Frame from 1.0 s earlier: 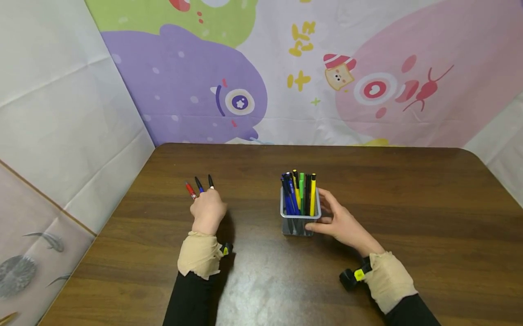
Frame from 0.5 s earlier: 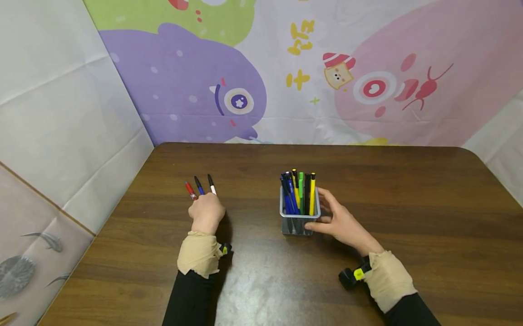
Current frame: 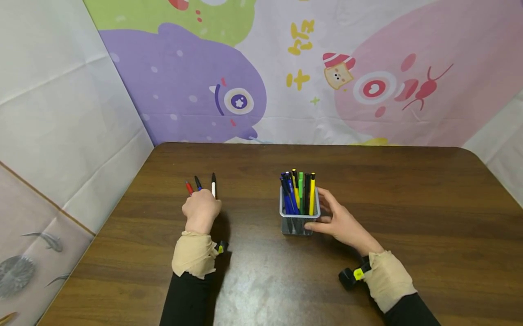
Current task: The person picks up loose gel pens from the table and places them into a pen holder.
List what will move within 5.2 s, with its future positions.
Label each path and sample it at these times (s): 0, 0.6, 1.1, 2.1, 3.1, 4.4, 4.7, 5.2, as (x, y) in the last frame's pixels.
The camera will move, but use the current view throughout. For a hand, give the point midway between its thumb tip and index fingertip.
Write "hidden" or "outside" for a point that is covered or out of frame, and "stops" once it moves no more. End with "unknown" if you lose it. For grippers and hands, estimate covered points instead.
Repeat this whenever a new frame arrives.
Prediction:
white gel pen with black grip: (214, 189) (216, 184) (218, 185) (252, 188) (281, 197) (286, 201) stops
left hand: (212, 201) (203, 180) (210, 165) (240, 155) (270, 169) (278, 180) (278, 180) (256, 171)

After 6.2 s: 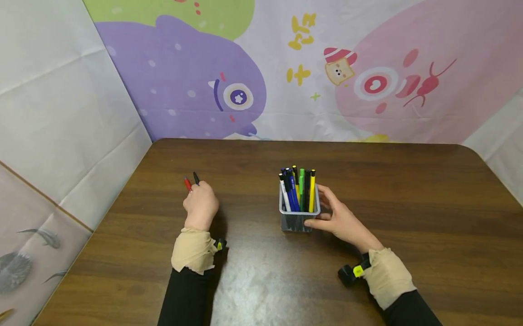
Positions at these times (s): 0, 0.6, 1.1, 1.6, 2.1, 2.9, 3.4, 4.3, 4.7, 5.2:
blue gel pen with black grip: (197, 180) (197, 183) (199, 183) (203, 182) (210, 169) (234, 179) (259, 187) (284, 198) stops
left hand: (207, 190) (209, 194) (209, 195) (203, 185) (203, 154) (227, 151) (253, 155) (280, 175) (279, 178) (277, 179)

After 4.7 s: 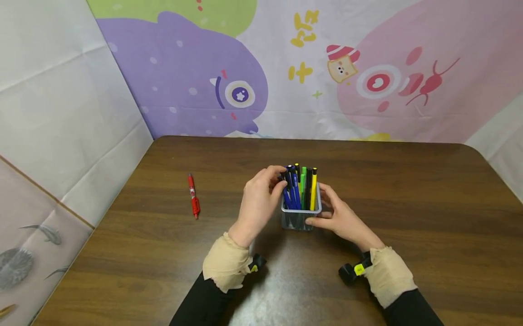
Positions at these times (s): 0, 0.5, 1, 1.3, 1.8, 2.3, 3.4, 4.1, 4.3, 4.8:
red gel pen: (194, 197) (194, 197) (194, 197) (194, 197) (194, 197) (191, 184) (190, 178) (195, 169) (196, 166) (199, 159)
left hand: (281, 176) (278, 177) (259, 171) (233, 178) (209, 185) (204, 192) (196, 187) (186, 169) (182, 162) (188, 148)

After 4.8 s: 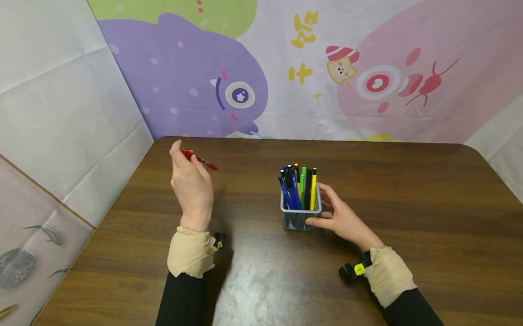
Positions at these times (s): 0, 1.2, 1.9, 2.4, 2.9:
red gel pen: (199, 159) (268, 175) (291, 191) stops
left hand: (188, 148) (252, 153) (286, 173) (286, 175) unknown

